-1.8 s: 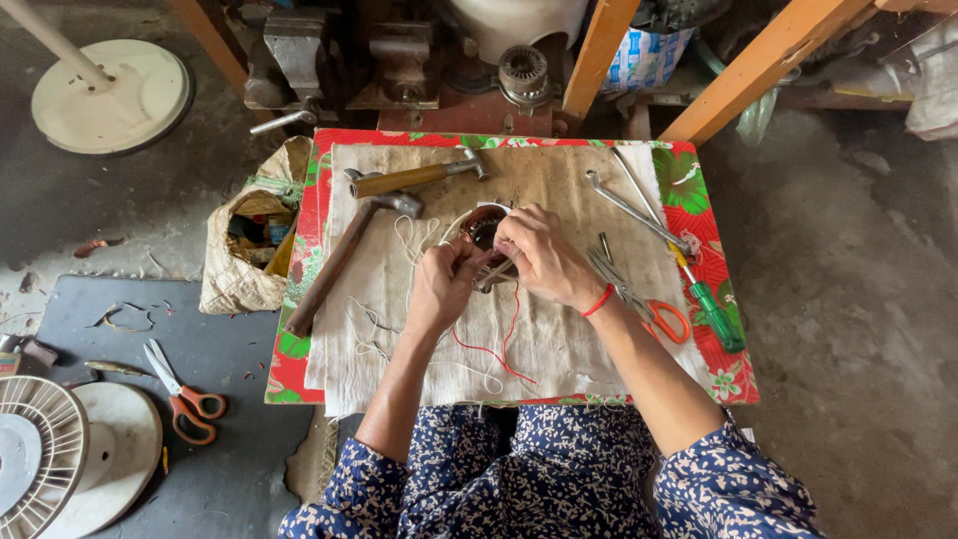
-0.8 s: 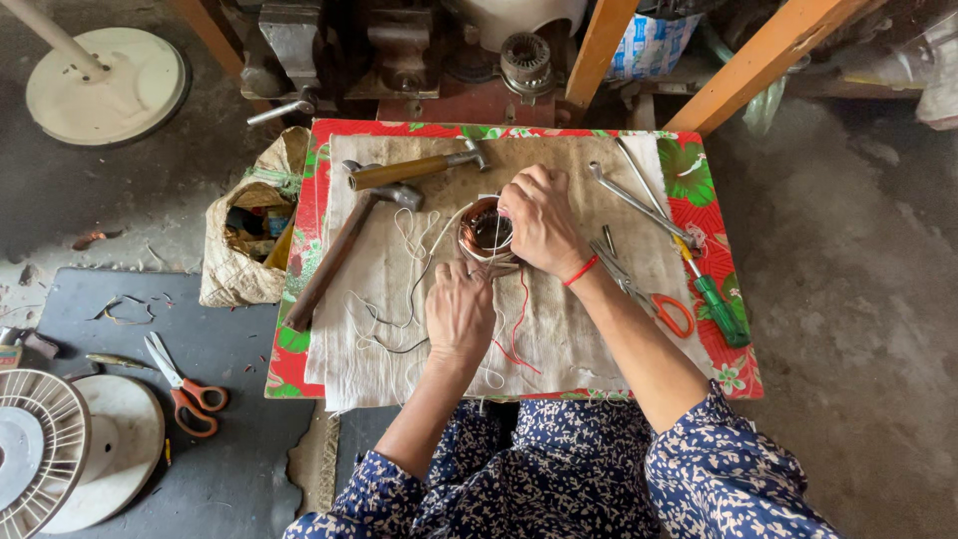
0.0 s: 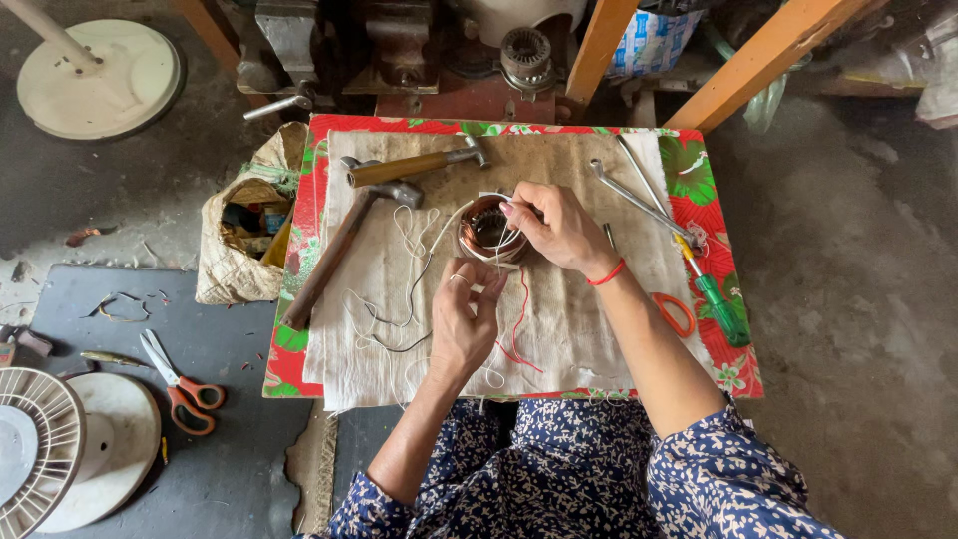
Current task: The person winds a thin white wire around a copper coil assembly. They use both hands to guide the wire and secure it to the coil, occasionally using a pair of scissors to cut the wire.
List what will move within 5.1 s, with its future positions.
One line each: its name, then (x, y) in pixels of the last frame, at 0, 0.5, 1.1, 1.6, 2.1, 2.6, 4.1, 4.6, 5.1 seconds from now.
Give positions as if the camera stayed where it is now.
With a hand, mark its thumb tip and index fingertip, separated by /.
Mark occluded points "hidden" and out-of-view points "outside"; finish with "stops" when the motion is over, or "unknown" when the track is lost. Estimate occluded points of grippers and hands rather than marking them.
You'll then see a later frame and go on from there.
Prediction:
left hand: (498, 281)/(494, 283) (494, 269)/(496, 279) (502, 278)/(501, 287) (515, 282)/(513, 277) (500, 278)/(505, 267) (498, 270)/(502, 261) (506, 249)/(507, 247) (498, 247)/(504, 239) (498, 250)/(504, 244)
right hand: (506, 208)/(518, 222) (480, 201)/(504, 213) (472, 199)/(497, 206) (472, 199)/(498, 206) (477, 205)/(503, 212) (495, 204)/(511, 222) (496, 207)/(516, 219) (541, 214)/(551, 232) (515, 254)/(507, 240)

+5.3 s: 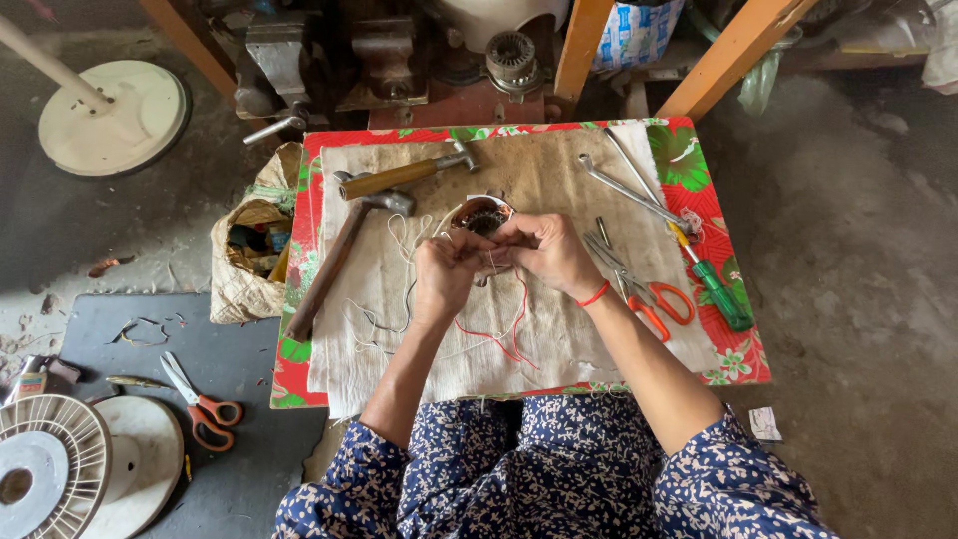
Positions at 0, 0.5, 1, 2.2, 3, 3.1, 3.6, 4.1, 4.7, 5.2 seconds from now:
thin white binding thread: (493, 260) (490, 263) (481, 259) (487, 255) (487, 260) (487, 259) (491, 258) (492, 279) (508, 261) (514, 261)
left hand: (490, 253)/(493, 248) (497, 263)/(492, 255) (476, 259)/(476, 232) (464, 249)/(474, 239) (477, 258)/(481, 250) (471, 260)/(477, 252) (446, 294)/(455, 278) (492, 349)/(484, 335) (481, 336)/(451, 308) (488, 273)/(423, 222)
right hand: (506, 253)/(495, 244) (514, 253)/(500, 247) (515, 252)/(499, 245) (517, 250)/(502, 243) (507, 244)/(501, 241) (507, 242)/(502, 239) (534, 220)/(533, 221) (535, 334)/(543, 327) (540, 262)/(551, 267) (539, 263)/(549, 265)

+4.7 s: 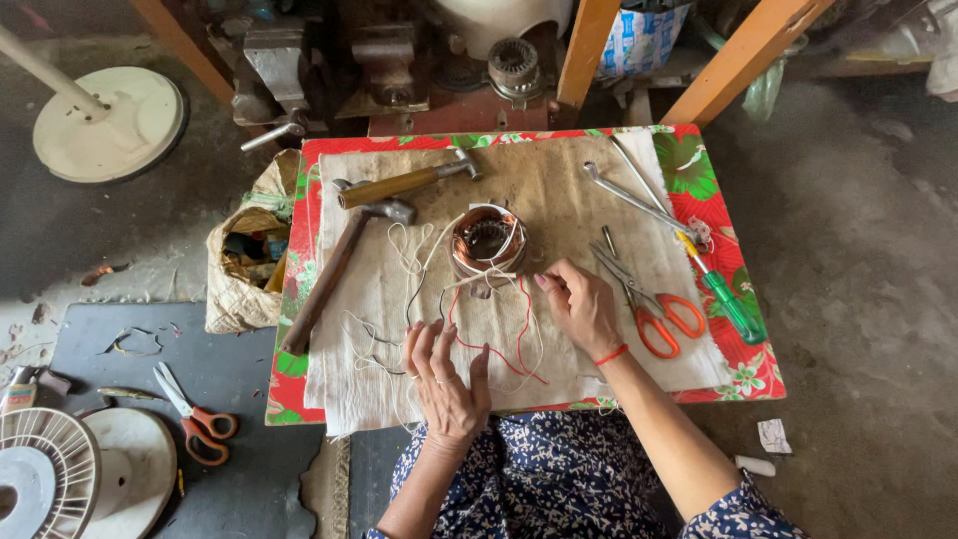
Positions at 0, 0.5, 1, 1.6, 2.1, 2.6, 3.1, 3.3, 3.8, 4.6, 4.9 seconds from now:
thin white binding thread: (509, 275) (515, 275) (514, 273) (516, 273) (517, 271) (513, 272) (514, 272) (509, 273) (455, 258) (453, 265) (453, 272)
left hand: (482, 353)/(451, 325) (488, 288)/(422, 237) (485, 275)/(450, 244) (461, 232)/(446, 234) (463, 246)/(456, 239) (457, 259)/(451, 246) (467, 257)/(459, 251) (463, 256)/(453, 237) (448, 219)/(440, 226) (448, 231)/(454, 218) (440, 263)/(454, 238)
right hand: (541, 276)/(552, 280) (540, 276)/(550, 279) (539, 276)/(550, 280) (542, 276)/(550, 279) (541, 274)/(551, 277) (540, 275)/(551, 277) (542, 277)/(551, 281) (555, 259)/(561, 259) (452, 263)/(466, 247) (455, 263)/(460, 255) (457, 265)/(457, 257)

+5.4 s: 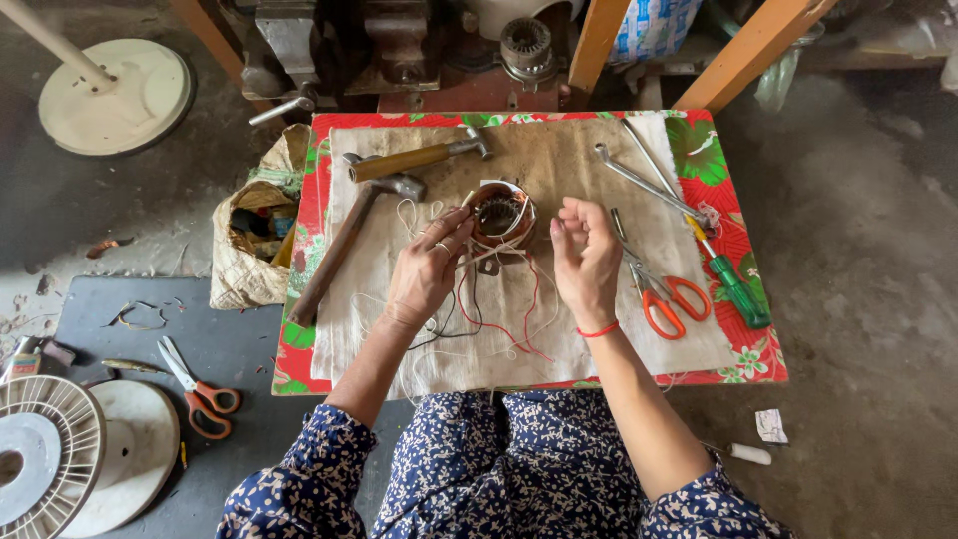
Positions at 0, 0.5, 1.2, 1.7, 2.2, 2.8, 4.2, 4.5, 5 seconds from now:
copper coil stator with lead wires: (498, 219) (500, 219) (496, 212) (491, 201) stops
thin white binding thread: (486, 255) (508, 252) (515, 239) (528, 241) (529, 261) (614, 243) (632, 255) (560, 231) (606, 259)
left hand: (458, 249)/(472, 221) (468, 240)/(477, 217) (474, 248)/(481, 226) (476, 226)/(475, 223) (478, 232)/(472, 228) (481, 232)/(469, 228) (479, 232)/(475, 223) (473, 230)/(473, 223) (471, 231)/(469, 226)
right hand: (555, 223)/(566, 205) (549, 218)/(534, 230) (537, 194)/(525, 204) (567, 219)/(568, 215) (532, 264)/(543, 263) (719, 251)/(686, 242) (670, 247)/(674, 239) (587, 277)/(584, 249) (648, 250)/(652, 242)

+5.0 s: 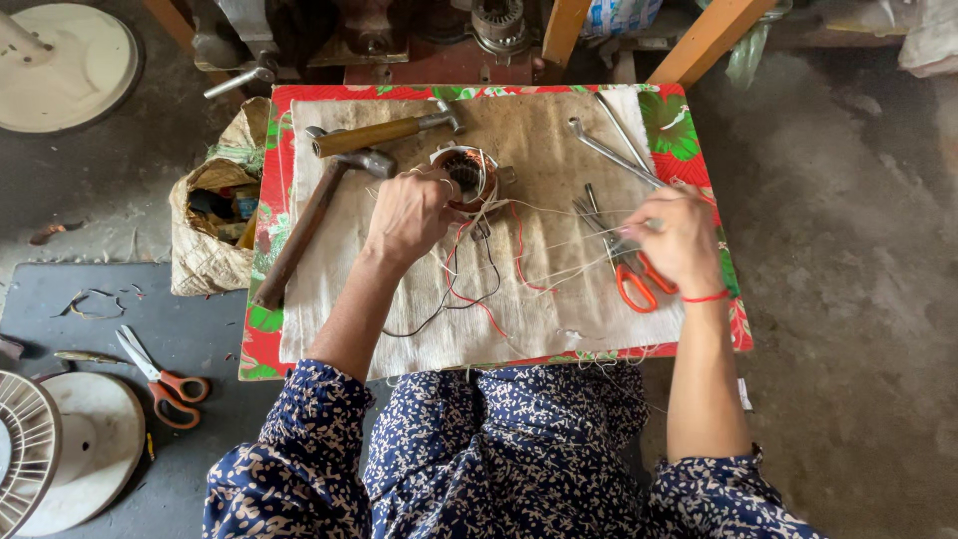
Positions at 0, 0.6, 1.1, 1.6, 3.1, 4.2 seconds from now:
thin white binding thread: (584, 240) (523, 269) (604, 262) (528, 278) (565, 249) (515, 235)
right hand: (625, 231)/(629, 222) (511, 286)/(512, 277) (651, 233)/(668, 201) (523, 285)/(529, 283) (566, 265)/(575, 261) (511, 247)/(526, 254)

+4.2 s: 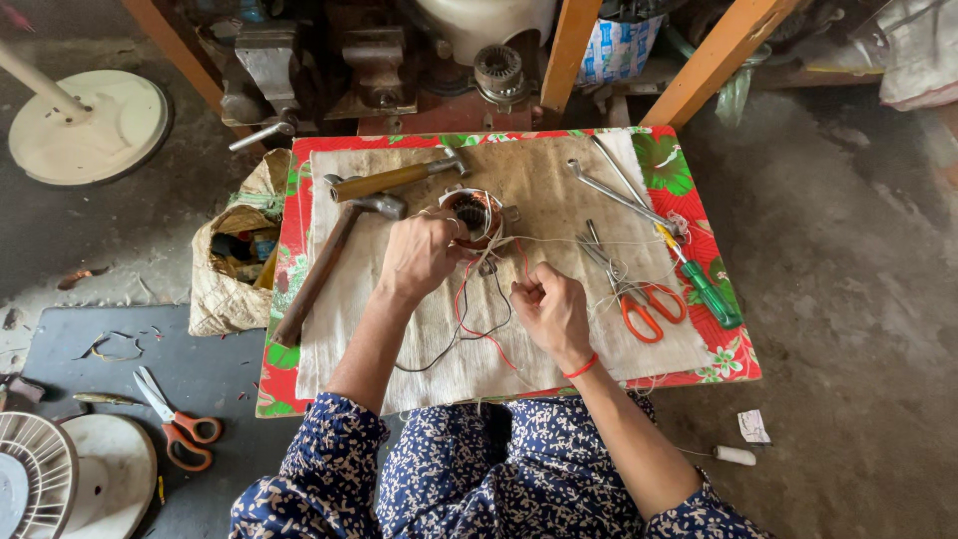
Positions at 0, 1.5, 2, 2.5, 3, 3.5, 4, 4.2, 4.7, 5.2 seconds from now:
thin white binding thread: (518, 273) (511, 272) (514, 271) (506, 263) (500, 259) (497, 257) (496, 256) (508, 245) (489, 250) (486, 252)
right hand: (515, 284)/(530, 290) (508, 283)/(517, 294) (515, 282)/(522, 293) (511, 276)/(518, 288) (500, 268)/(507, 273) (509, 263)/(499, 259) (505, 264)/(501, 257) (514, 244)/(517, 240) (491, 223)/(483, 201) (491, 225)/(487, 219)

